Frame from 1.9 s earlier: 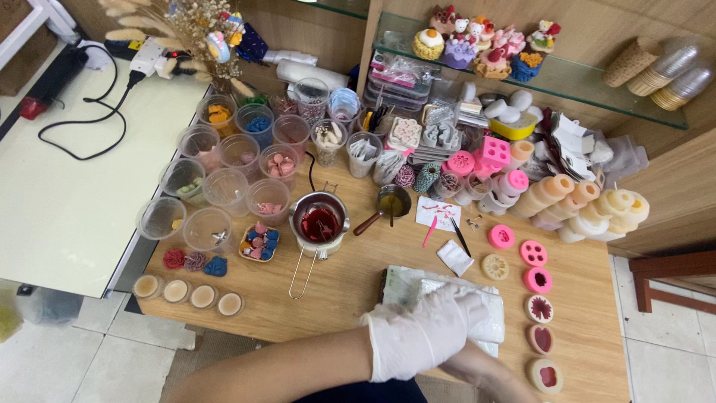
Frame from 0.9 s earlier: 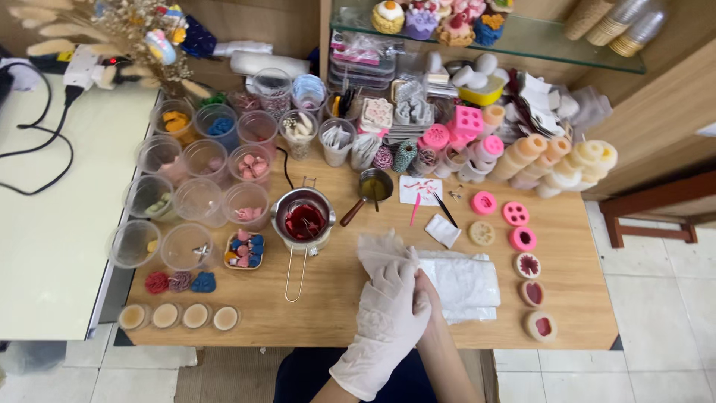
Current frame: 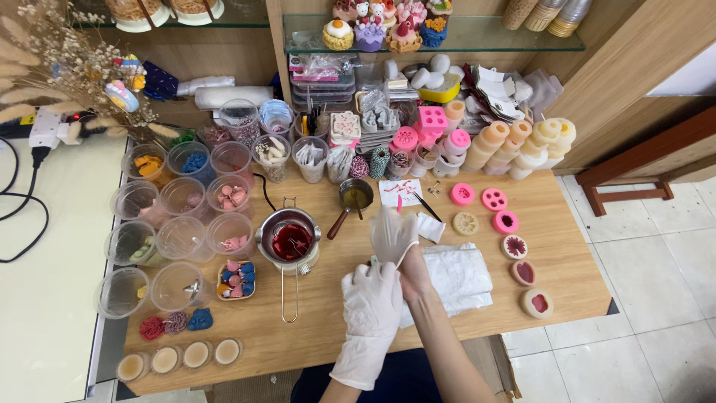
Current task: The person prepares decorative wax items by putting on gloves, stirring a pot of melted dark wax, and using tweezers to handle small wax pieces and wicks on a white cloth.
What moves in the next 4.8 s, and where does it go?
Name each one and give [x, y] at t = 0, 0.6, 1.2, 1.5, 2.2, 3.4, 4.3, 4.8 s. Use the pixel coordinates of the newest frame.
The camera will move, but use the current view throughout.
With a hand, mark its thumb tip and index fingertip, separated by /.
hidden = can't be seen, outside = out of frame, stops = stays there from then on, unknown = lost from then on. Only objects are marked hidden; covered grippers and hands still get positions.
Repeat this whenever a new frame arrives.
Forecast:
left hand: [397, 275]/[390, 277] [405, 279]/[399, 280] [404, 281]/[387, 276] [344, 236]/[354, 234] [357, 239]/[331, 230] [425, 288]/[424, 283] [427, 273]/[428, 268] [426, 266]/[435, 266]
right hand: [416, 223]/[389, 214] [424, 227]/[394, 211] [412, 217]/[377, 199] [418, 244]/[377, 245] [430, 250]/[386, 232] [394, 229]/[378, 220] [470, 201]/[439, 169] [495, 210]/[461, 177]

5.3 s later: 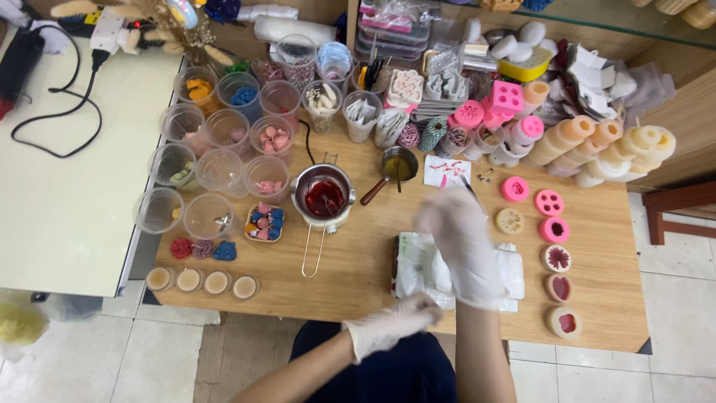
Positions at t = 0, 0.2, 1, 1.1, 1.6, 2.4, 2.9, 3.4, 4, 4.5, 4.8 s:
small metal stirring spoon: [330, 204] [330, 204] [319, 193] [313, 188] [314, 192] [317, 185] [313, 192] [315, 189] [318, 191] [327, 199] [317, 188]
left hand: [439, 314]/[436, 313] [378, 265]/[366, 256] [302, 237]/[323, 244] stops
right hand: [474, 218]/[447, 203] [342, 211]/[352, 205] [318, 185]/[318, 179] [317, 183]/[316, 176] [321, 185]/[321, 182] [328, 184]/[328, 179] [325, 195]/[318, 186] [332, 190]/[327, 184] [332, 188]/[328, 186] [338, 196]/[336, 196] [334, 201]/[325, 191]

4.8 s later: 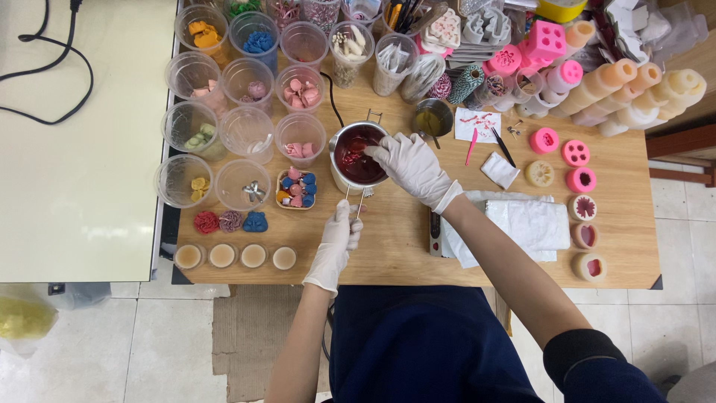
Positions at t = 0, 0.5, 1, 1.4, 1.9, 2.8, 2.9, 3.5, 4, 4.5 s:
small metal stirring spoon: [362, 148] [364, 145] [369, 154] [368, 155] [375, 157] [377, 156] [372, 158] [370, 156] [368, 152] [380, 144]
left hand: [343, 200]/[363, 211] [342, 199]/[361, 216] [338, 199]/[352, 221] stops
right hand: [381, 162]/[372, 150] [379, 155]/[373, 146] [381, 154]/[372, 145] [383, 153]/[379, 153] [385, 159]/[383, 158] [389, 151]/[386, 153] [387, 154]/[382, 157] [386, 158]/[380, 155] [385, 158]/[382, 149] [396, 154]/[392, 146]

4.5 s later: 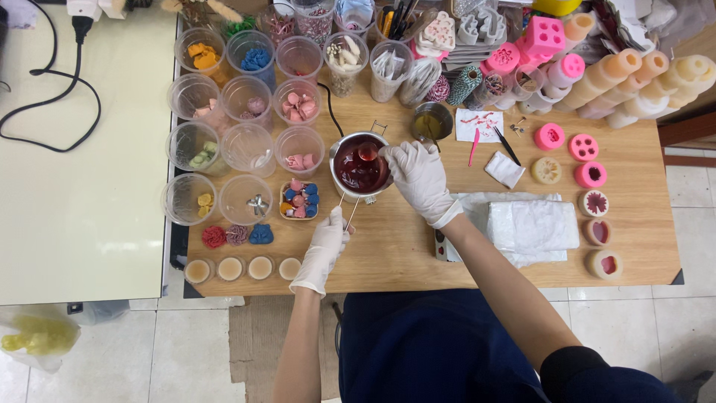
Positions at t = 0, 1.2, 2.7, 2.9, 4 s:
small metal stirring spoon: [373, 153] [359, 155] [371, 162] [371, 165] [369, 168]
right hand: [389, 162]/[385, 155] [368, 159]/[366, 154] [385, 169]/[380, 163] [385, 167]/[381, 161] [383, 177]/[375, 168]

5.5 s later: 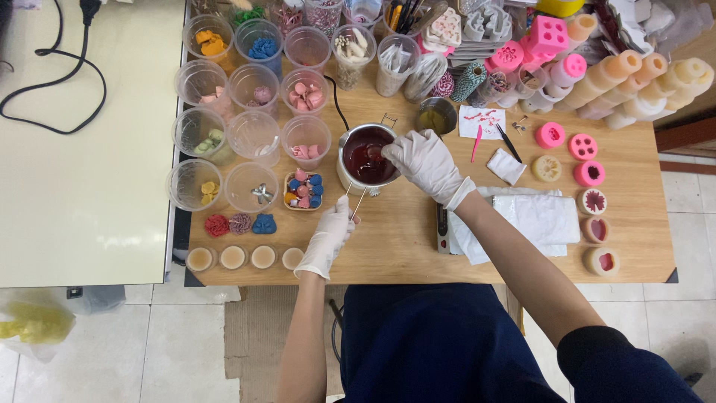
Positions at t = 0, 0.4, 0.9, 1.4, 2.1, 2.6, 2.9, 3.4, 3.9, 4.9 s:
right hand: [391, 161]/[385, 151] [387, 148]/[386, 149] [390, 149]/[387, 143] [401, 176]/[403, 175] [381, 189]/[366, 202] [374, 188]/[367, 196] [369, 193]/[378, 194] [392, 140]/[398, 136] [378, 158]/[375, 152] [377, 166]/[373, 159]

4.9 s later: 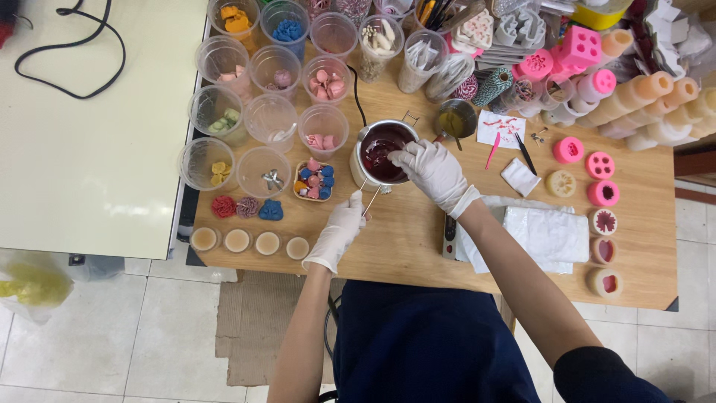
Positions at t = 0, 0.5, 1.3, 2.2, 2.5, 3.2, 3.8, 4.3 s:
small metal stirring spoon: [387, 156] [393, 151] [396, 155] [397, 142] [394, 150] [398, 155] [401, 143] [401, 152]
right hand: [397, 163]/[393, 156] [403, 158]/[400, 151] [410, 148]/[404, 150] [407, 153]/[405, 145] [406, 154]/[401, 144] [410, 150]/[409, 151] [414, 146]/[412, 141] [414, 150]/[413, 149]

